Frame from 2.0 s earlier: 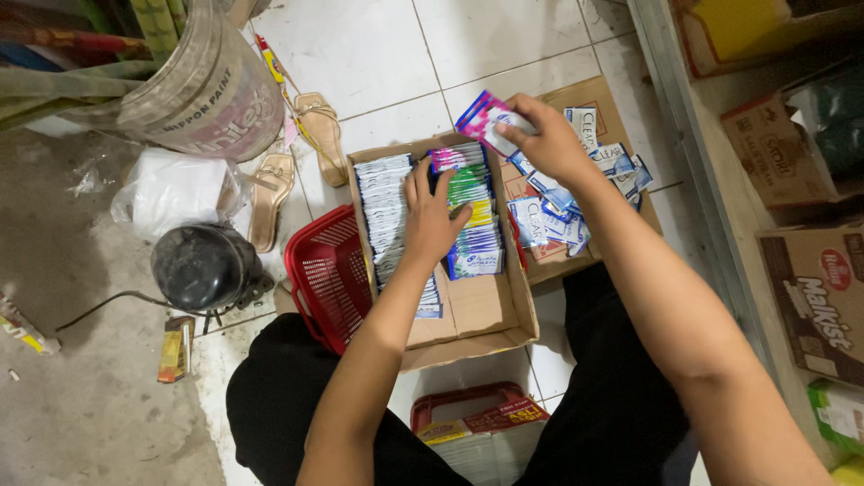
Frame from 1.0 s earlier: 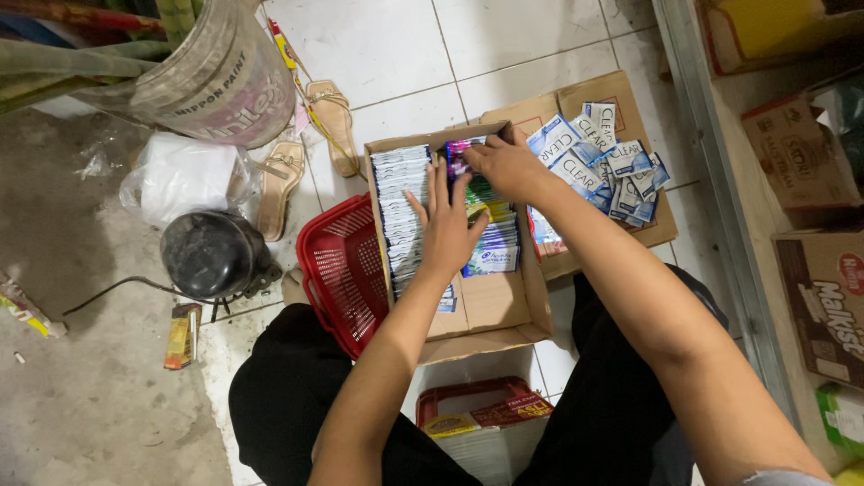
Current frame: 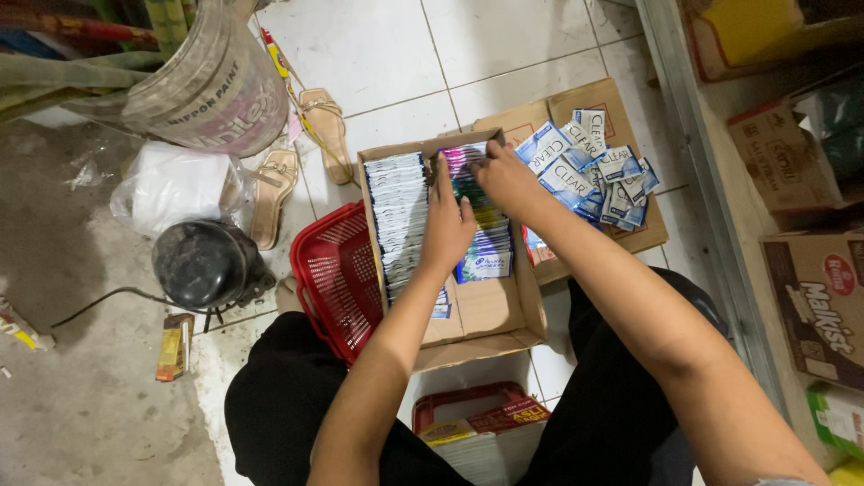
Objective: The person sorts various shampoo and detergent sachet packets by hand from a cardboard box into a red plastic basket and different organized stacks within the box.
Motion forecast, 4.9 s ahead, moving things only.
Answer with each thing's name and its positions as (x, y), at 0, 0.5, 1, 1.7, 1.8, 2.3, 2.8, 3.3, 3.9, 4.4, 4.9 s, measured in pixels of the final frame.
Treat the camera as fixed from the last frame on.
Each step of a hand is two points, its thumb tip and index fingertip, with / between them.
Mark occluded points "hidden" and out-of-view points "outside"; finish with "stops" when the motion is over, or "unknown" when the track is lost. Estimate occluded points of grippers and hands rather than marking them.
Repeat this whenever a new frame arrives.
pink shampoo sachet bunch: (462, 157) (457, 165) (455, 167) (460, 177) (460, 179) (462, 164) (471, 152) stops
left hand: (465, 203)/(437, 156) (455, 198)/(441, 158) (467, 200)/(432, 160) (464, 197)/(450, 164) (461, 198)/(450, 164) (443, 165)/(436, 153) (443, 167)/(438, 160) (453, 214)/(438, 196) (441, 188)/(471, 185) (495, 209)/(476, 184) (539, 262)/(537, 236)
right hand: (487, 178)/(482, 170) (490, 173)/(476, 156) (483, 175)/(471, 156) (477, 188)/(465, 149) (479, 187)/(468, 152) (486, 176)/(470, 154) (521, 169)/(511, 156) (556, 225)/(542, 200) (496, 315)/(476, 295) (491, 305)/(472, 274) (554, 229)/(569, 224)

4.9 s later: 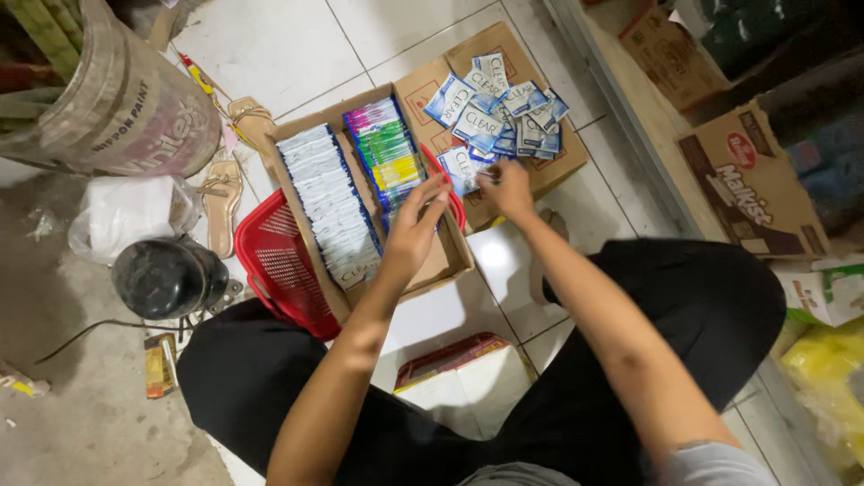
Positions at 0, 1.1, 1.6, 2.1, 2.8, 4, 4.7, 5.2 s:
stack of white-blue Clear sachets: (490, 115) (408, 192) (422, 212) (427, 216) (425, 221) (420, 222) (422, 216) (417, 230)
left hand: (443, 199)/(442, 177) (415, 167)/(403, 148) (438, 182)/(433, 169) (435, 183)/(424, 173) (419, 179)/(432, 170) (419, 197)/(428, 177) (412, 182)/(428, 186) (402, 184)/(420, 173)
right hand: (476, 176)/(489, 169) (502, 121)/(504, 114) (508, 132)/(532, 128) (518, 140)/(537, 124) (532, 173)/(528, 126) (508, 149)/(497, 137) (422, 287)/(429, 167) (481, 105)/(495, 83)

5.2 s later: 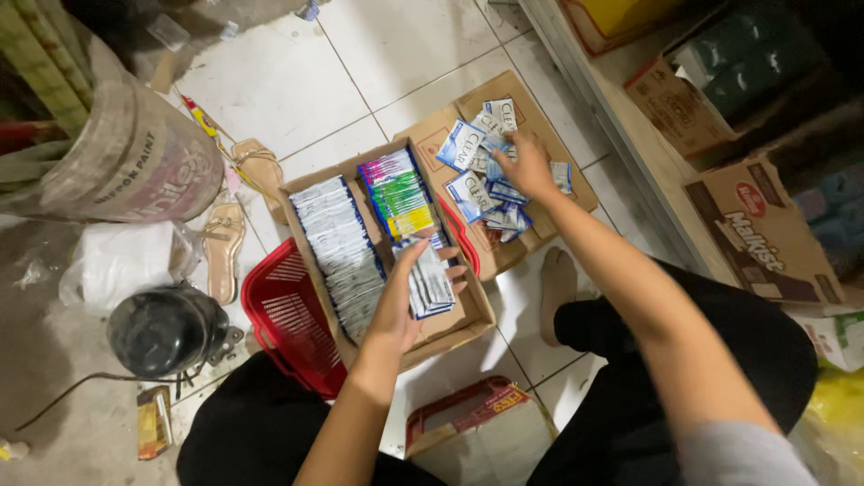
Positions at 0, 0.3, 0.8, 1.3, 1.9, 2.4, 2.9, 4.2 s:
stack of white-blue Clear sachets: (428, 277) (415, 268) (412, 274) (411, 279) (414, 281) (395, 271) (394, 284) (421, 278)
left hand: (419, 244)/(435, 228) (403, 236)/(420, 223) (404, 240)/(412, 227) (400, 246)/(411, 231) (413, 247)/(420, 233) (396, 244)/(405, 232) (382, 245)/(404, 230) (418, 253)/(430, 242)
right hand: (490, 151)/(503, 129) (486, 143)/(511, 118) (507, 127)/(515, 126) (468, 156)/(491, 139) (490, 177)/(517, 151) (491, 179)/(490, 165) (397, 326)/(400, 238) (467, 251)/(468, 179)

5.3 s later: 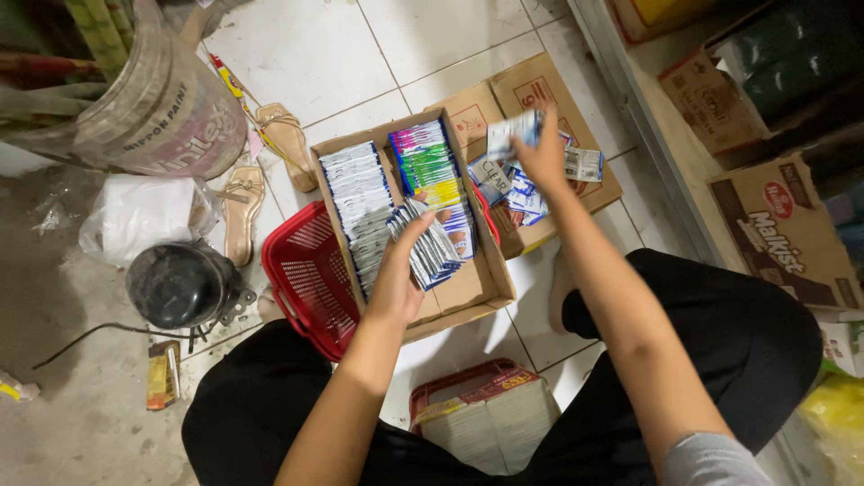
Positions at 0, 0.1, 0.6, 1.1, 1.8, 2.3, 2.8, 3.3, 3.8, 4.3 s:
stack of white-blue Clear sachets: (428, 246) (427, 247) (417, 245) (412, 238) (456, 253) (480, 262) (472, 234) (455, 220) (445, 232) (430, 240)
left hand: (422, 219)/(425, 198) (421, 219)/(423, 198) (406, 218)/(406, 188) (403, 209)/(419, 189) (459, 220)/(471, 214) (488, 230)/(502, 230) (472, 206)/(483, 195) (446, 188)/(466, 186) (437, 198)/(455, 190) (423, 213)/(431, 179)
right hand: (513, 141)/(535, 109) (503, 164)/(529, 148) (493, 186)/(507, 165) (502, 163)/(521, 145) (472, 290)/(467, 213) (473, 316)/(491, 191) (535, 158)/(538, 141) (537, 134)/(549, 125) (551, 107)/(560, 103) (494, 250)/(491, 234)

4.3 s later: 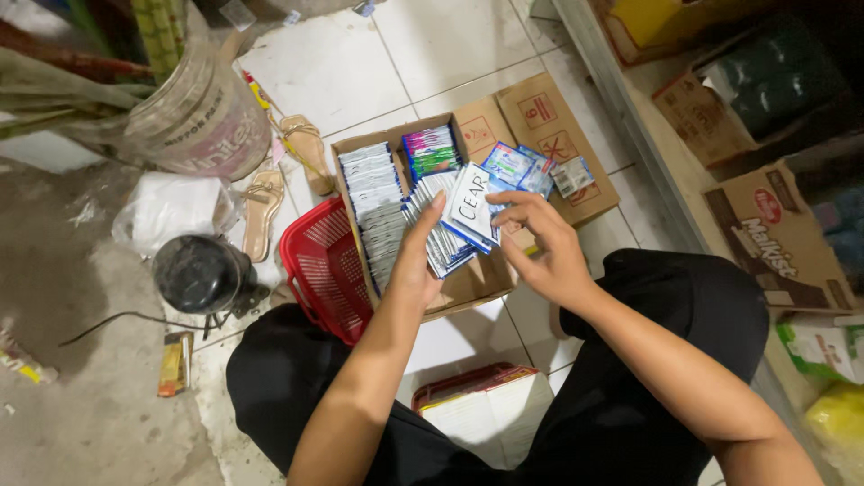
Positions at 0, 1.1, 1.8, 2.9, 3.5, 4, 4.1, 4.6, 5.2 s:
stack of white-blue Clear sachets: (443, 229) (435, 239) (469, 242) (432, 237) (404, 261) (394, 302) (396, 306) (400, 299) (402, 294)
left hand: (438, 202)/(446, 176) (440, 215)/(441, 188) (479, 237)/(481, 215) (452, 215)/(413, 190) (392, 253)/(381, 234) (372, 300)/(358, 261) (373, 303)/(361, 264) (391, 306)/(373, 260) (397, 307)/(389, 262)
right hand: (501, 236)/(499, 221) (508, 217)/(502, 201) (482, 300)/(495, 165) (462, 280)/(461, 198) (409, 281)/(415, 232) (416, 316)/(391, 283) (417, 318)/(397, 287) (408, 324)/(387, 282) (415, 315)/(395, 272)

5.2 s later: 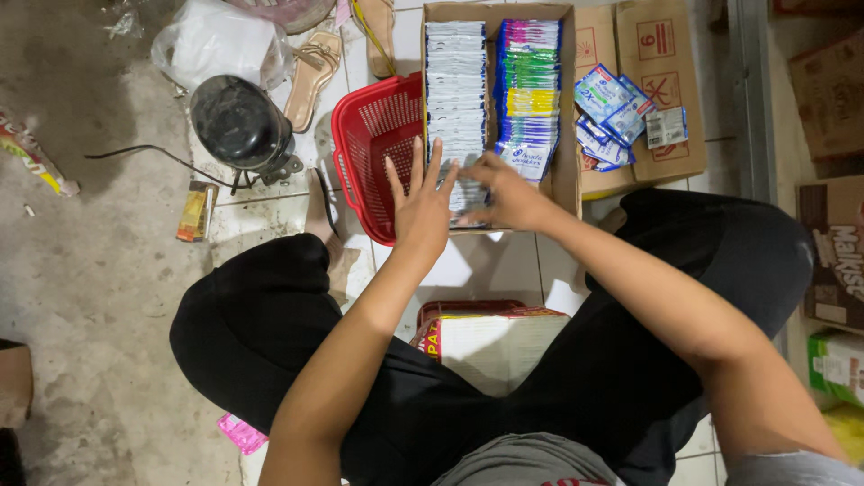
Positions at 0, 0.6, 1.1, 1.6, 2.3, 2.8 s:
single white-blue Clear sachet: (666, 127) (666, 127) (666, 127) (667, 134) (579, 119) (508, 152)
left hand: (449, 213)/(456, 162) (467, 219)/(464, 169) (574, 178)/(565, 128) (614, 170)/(630, 112) (554, 122)/(552, 99) (444, 194)/(451, 174)
right hand: (467, 227)/(459, 175) (483, 207)/(485, 192) (652, 116)/(666, 98) (662, 148)/(671, 139) (602, 120)/(607, 90) (521, 155)/(525, 144)

